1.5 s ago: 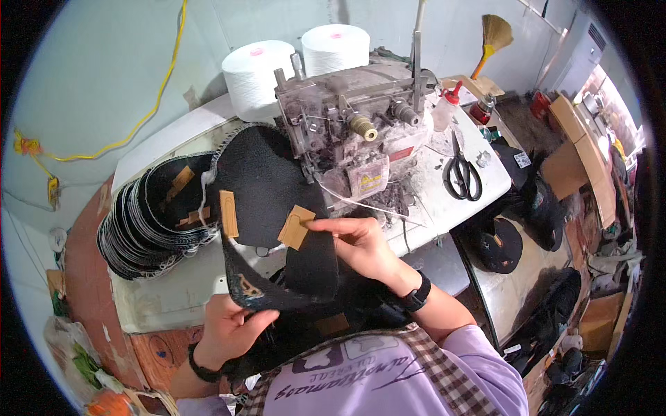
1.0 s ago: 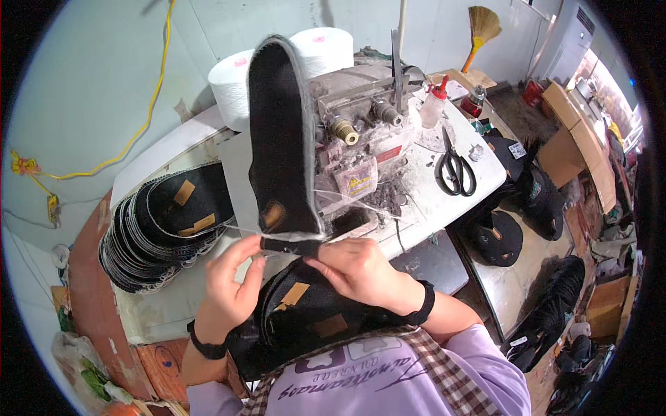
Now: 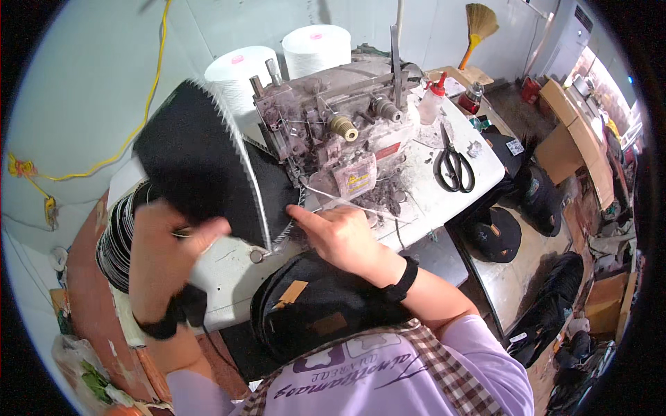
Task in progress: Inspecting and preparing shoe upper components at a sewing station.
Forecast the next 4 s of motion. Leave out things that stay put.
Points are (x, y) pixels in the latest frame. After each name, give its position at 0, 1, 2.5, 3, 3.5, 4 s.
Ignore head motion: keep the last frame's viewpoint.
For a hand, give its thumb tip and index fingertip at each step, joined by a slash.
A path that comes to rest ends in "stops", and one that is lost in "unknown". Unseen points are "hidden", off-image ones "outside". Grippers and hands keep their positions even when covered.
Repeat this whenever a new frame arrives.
black shoe upper with tan tabs: (221, 172) (190, 183) (181, 203) stops
black shoe upper with tan tabs: (321, 304) (316, 300) (259, 193) (325, 183) (242, 176) (239, 235)
left hand: (226, 224)/(213, 204) (202, 205)/(207, 199) (264, 266)/(267, 255) (232, 240)/(254, 224) (199, 156)/(210, 163) (278, 273)/(274, 254)
right hand: (314, 233)/(294, 207) (338, 260)/(335, 255) (330, 252)/(312, 239) (326, 243)/(316, 226) (321, 244)/(300, 219) (324, 226)/(312, 212)

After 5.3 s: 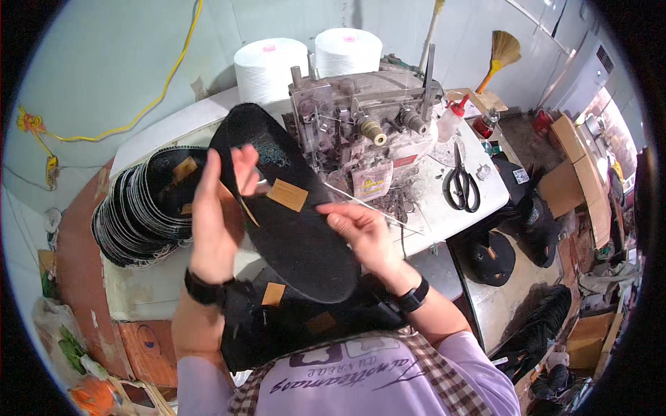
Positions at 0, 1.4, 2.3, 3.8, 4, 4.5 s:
black shoe upper with tan tabs: (286, 203) (291, 173) (277, 176) (193, 177) stops
black shoe upper with tan tabs: (302, 314) (302, 314) (302, 314) (320, 306) (304, 241) (255, 172)
left hand: (204, 157)/(237, 154) (274, 250)/(278, 240) (227, 148)/(239, 155) (208, 206)/(214, 200) (242, 238)/(234, 200) (180, 135)/(208, 137)
right hand: (328, 222)/(321, 200) (339, 248)/(323, 232) (333, 240)/(320, 218) (337, 268)/(333, 258) (358, 208)/(359, 203) (311, 226)/(298, 215)

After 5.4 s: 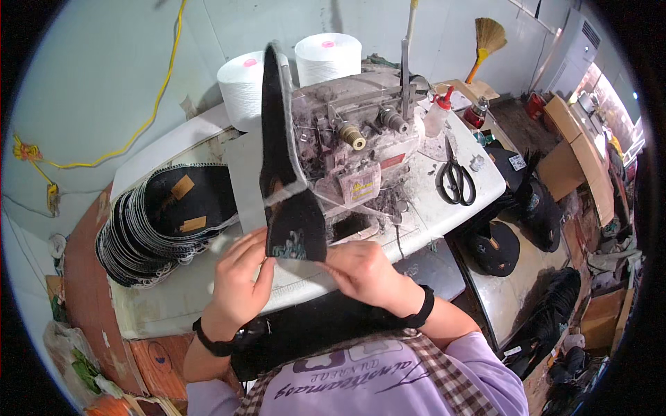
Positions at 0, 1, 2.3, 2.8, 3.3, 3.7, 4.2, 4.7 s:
black shoe upper with tan tabs: (289, 177) (238, 151) (195, 195) (178, 200) (180, 193) (182, 195) (184, 198) (186, 199)
left hand: (265, 262)/(273, 243) (223, 179)/(214, 175) (206, 231)/(201, 209) (202, 233)/(173, 208) (214, 179)/(205, 167) (204, 188)/(200, 187) (176, 213)/(172, 209) (179, 213)/(175, 213)
right hand: (326, 265)/(317, 253) (313, 242)/(298, 213) (381, 251)/(372, 235) outside outside (392, 414)/(383, 386) (364, 382)/(359, 380) (339, 376)/(343, 375)

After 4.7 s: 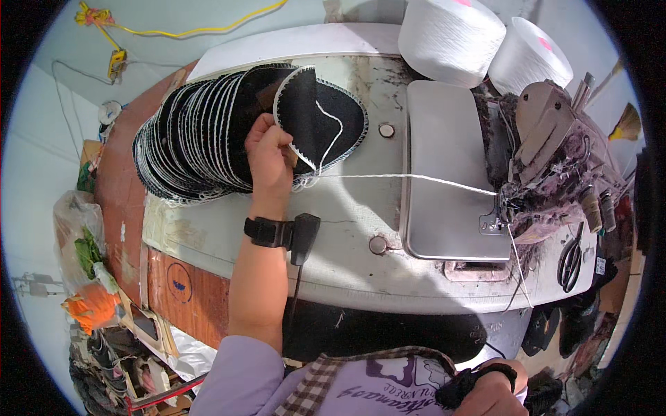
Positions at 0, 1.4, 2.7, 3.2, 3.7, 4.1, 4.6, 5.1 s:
black shoe upper with tan tabs: (310, 120) (299, 110) (292, 114) stops
small stack of black shoe uppers: (541, 329) (541, 329) (558, 302) (560, 370) (408, 298) (430, 325) (415, 301) (415, 297)
thick stack of black shoe uppers: (599, 279) (599, 279) (599, 279) (599, 279) (599, 279) (599, 279) (584, 255) (583, 251)
left hand: (287, 131)/(281, 129) (242, 102)/(247, 111) (337, 242)/(328, 246) (434, 366)/(441, 319) (335, 332)/(330, 287) (375, 361)/(388, 331) (385, 337)/(382, 320) (384, 330)/(381, 317)

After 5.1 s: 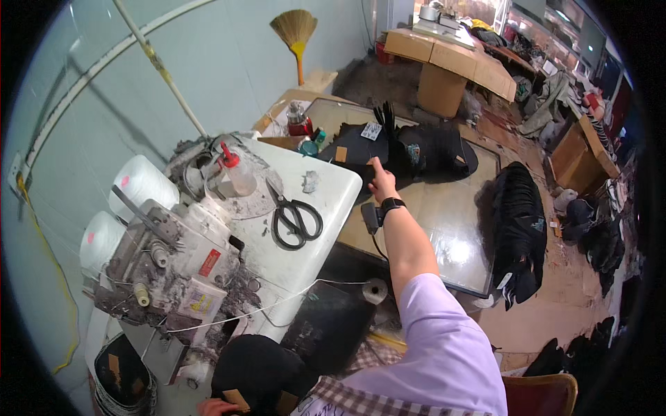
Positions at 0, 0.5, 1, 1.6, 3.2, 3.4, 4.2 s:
small stack of black shoe uppers: (260, 376) (264, 375) outside stops
thick stack of black shoe uppers: (356, 149) (410, 174) (246, 404) outside (282, 359) (268, 397) outside
white printed label: (370, 131) (298, 208) (172, 351) hidden outside hidden hidden
black shoe upper with tan tabs: hidden hidden hidden hidden (295, 315) (259, 357) outside
left hand: (236, 415)/(235, 411) outside (186, 389)/(175, 362) outside outside outside unknown
right hand: (373, 157)/(373, 167) (417, 203)/(413, 186) (305, 394)/(250, 360) outside (290, 285)/(266, 268) (283, 373)/(259, 327) outside

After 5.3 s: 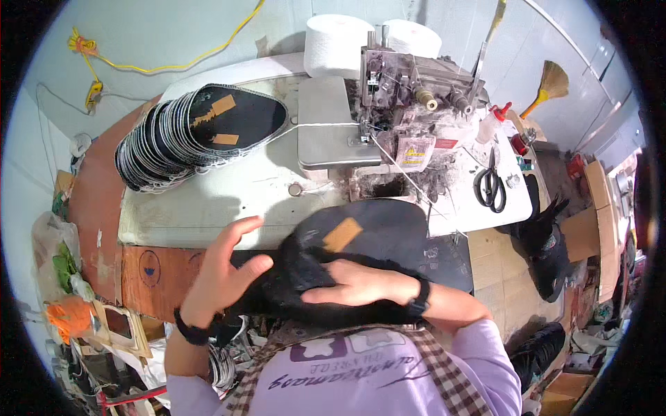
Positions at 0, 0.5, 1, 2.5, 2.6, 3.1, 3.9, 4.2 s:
small stack of black shoe uppers: (260, 291) (251, 271) stops
thick stack of black shoe uppers: (349, 265) (317, 261) (337, 250) stops
black shoe upper with tan tabs: (359, 244) (337, 262) (349, 174) (360, 103) (366, 110) (328, 141) (303, 113) (309, 79)
left hand: (263, 258)/(259, 220) (320, 230)/(335, 220) (292, 205)/(294, 173) (301, 183)/(313, 172) (301, 179)/(314, 168) (297, 112)/(293, 113) (314, 138)/(305, 143) (303, 109)/(311, 99)
right hand: (308, 299)/(319, 292) (360, 236)/(356, 213) (416, 162)/(416, 157) (351, 216)/(349, 205) (350, 216)/(350, 206) (365, 206)/(361, 174) (339, 219)/(346, 190) (333, 235)/(333, 208)

